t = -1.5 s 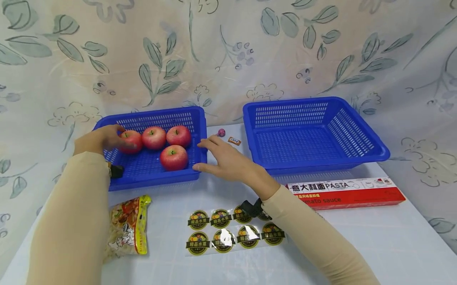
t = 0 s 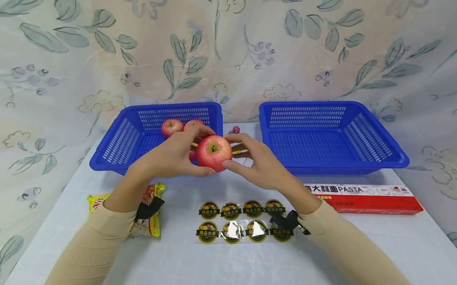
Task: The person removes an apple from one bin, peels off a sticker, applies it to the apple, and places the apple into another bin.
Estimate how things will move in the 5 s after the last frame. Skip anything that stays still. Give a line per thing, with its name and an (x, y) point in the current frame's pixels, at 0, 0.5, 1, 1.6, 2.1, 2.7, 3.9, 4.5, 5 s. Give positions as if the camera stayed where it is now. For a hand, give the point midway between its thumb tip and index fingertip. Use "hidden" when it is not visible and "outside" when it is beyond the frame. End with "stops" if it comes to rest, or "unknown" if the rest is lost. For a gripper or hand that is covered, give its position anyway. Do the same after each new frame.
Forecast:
red apple: (214, 154) (237, 169) (240, 176) stops
round black and gold sticker: (209, 210) (209, 210) (209, 210) (209, 210) (209, 210) (210, 214) (232, 197) (241, 187) (242, 185)
left hand: (215, 154) (237, 171) (235, 177) (206, 209) (206, 213) (205, 214) (225, 202) (234, 190) (234, 188)
right hand: (225, 153) (247, 169) (248, 173) (253, 176) (229, 194) (215, 208) (237, 193) (249, 185) (249, 181)

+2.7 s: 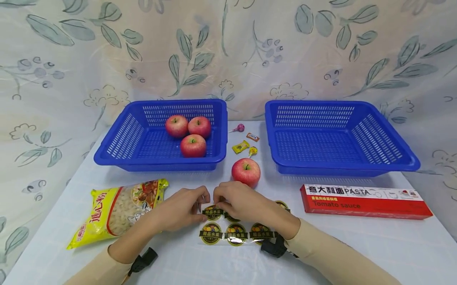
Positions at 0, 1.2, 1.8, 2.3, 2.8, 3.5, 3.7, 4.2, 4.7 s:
red apple: (246, 173) (246, 173) (246, 173) (245, 172) (245, 172) (247, 171) (247, 172) (247, 173) (251, 182)
round black and gold sticker: (213, 212) (236, 196) (245, 186) (246, 185) (246, 185) (247, 181) (247, 181) (246, 182) (249, 192)
left hand: (208, 212) (228, 201) (238, 189) (238, 187) (239, 183) (239, 186) (238, 186) (237, 185) (236, 189)
right hand: (219, 207) (241, 193) (254, 185) (253, 180) (253, 178) (250, 177) (250, 174) (250, 173) (254, 184)

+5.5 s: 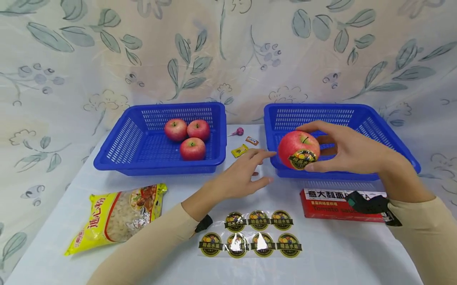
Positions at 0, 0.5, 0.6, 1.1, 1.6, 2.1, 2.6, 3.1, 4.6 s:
red apple: (298, 150) (294, 119) (292, 118) (285, 127) (284, 130) stops
round black and gold sticker: (303, 159) (296, 124) (294, 124) (286, 131) (283, 135) stops
left hand: (276, 167) (283, 163) (283, 164) (282, 162) (282, 159) (249, 150) (205, 131) (181, 118) (176, 128)
right hand: (303, 151) (298, 118) (296, 117) (287, 125) (287, 129) (286, 119) (256, 139) (225, 159) (221, 152)

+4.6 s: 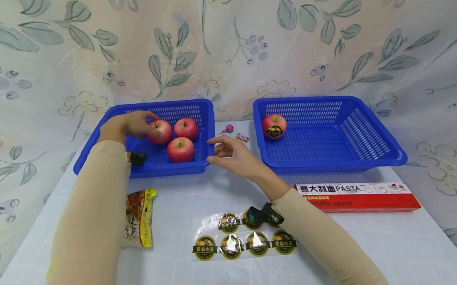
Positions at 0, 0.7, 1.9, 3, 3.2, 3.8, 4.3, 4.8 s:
red apple: (160, 132) (164, 129) (235, 178) (232, 182) stops
round black and gold sticker: (229, 222) (229, 222) (229, 222) (229, 222) (229, 222) (227, 222) (227, 213) (231, 203)
left hand: (161, 128) (166, 124) (235, 178) (216, 220) (214, 224) (216, 223) (215, 222) (225, 206)
right hand: (209, 152) (215, 147) (246, 179) (247, 184) (244, 192) (230, 220) (232, 211) (237, 200)

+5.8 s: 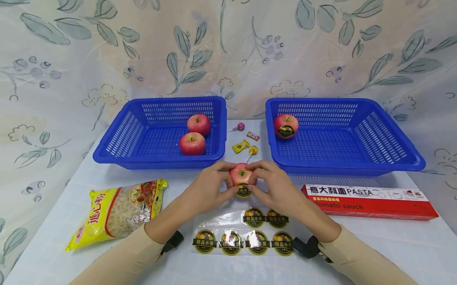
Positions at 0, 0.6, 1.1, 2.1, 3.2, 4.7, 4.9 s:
red apple: (243, 177) (242, 177) (242, 179) (255, 190) (317, 115) (313, 128) (313, 128)
round black and gold sticker: (243, 190) (243, 190) (242, 187) (255, 200) (320, 120) (315, 133) (315, 133)
left hand: (235, 191) (234, 186) (235, 191) (236, 182) (284, 157) (236, 137) (220, 132)
right hand: (251, 188) (251, 181) (246, 179) (257, 192) (319, 114) (307, 115) (296, 119)

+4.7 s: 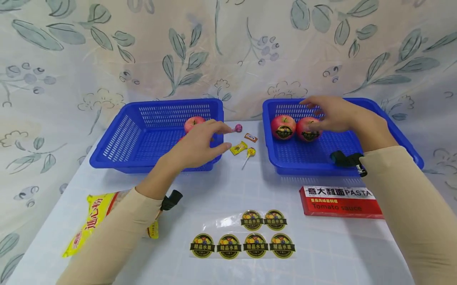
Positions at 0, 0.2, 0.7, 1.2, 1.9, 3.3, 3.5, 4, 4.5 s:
red apple: (190, 148) (190, 148) (190, 148) (190, 148) (192, 150) (214, 168) (228, 170) (239, 189) (244, 182)
left hand: (233, 140) (217, 135) (195, 131) (182, 130) (191, 147) (211, 160) (224, 165) (237, 189) (236, 185)
right hand: (303, 117) (292, 121) (245, 151) (220, 160) (220, 163) (227, 171) (239, 173) (250, 188) (257, 184)

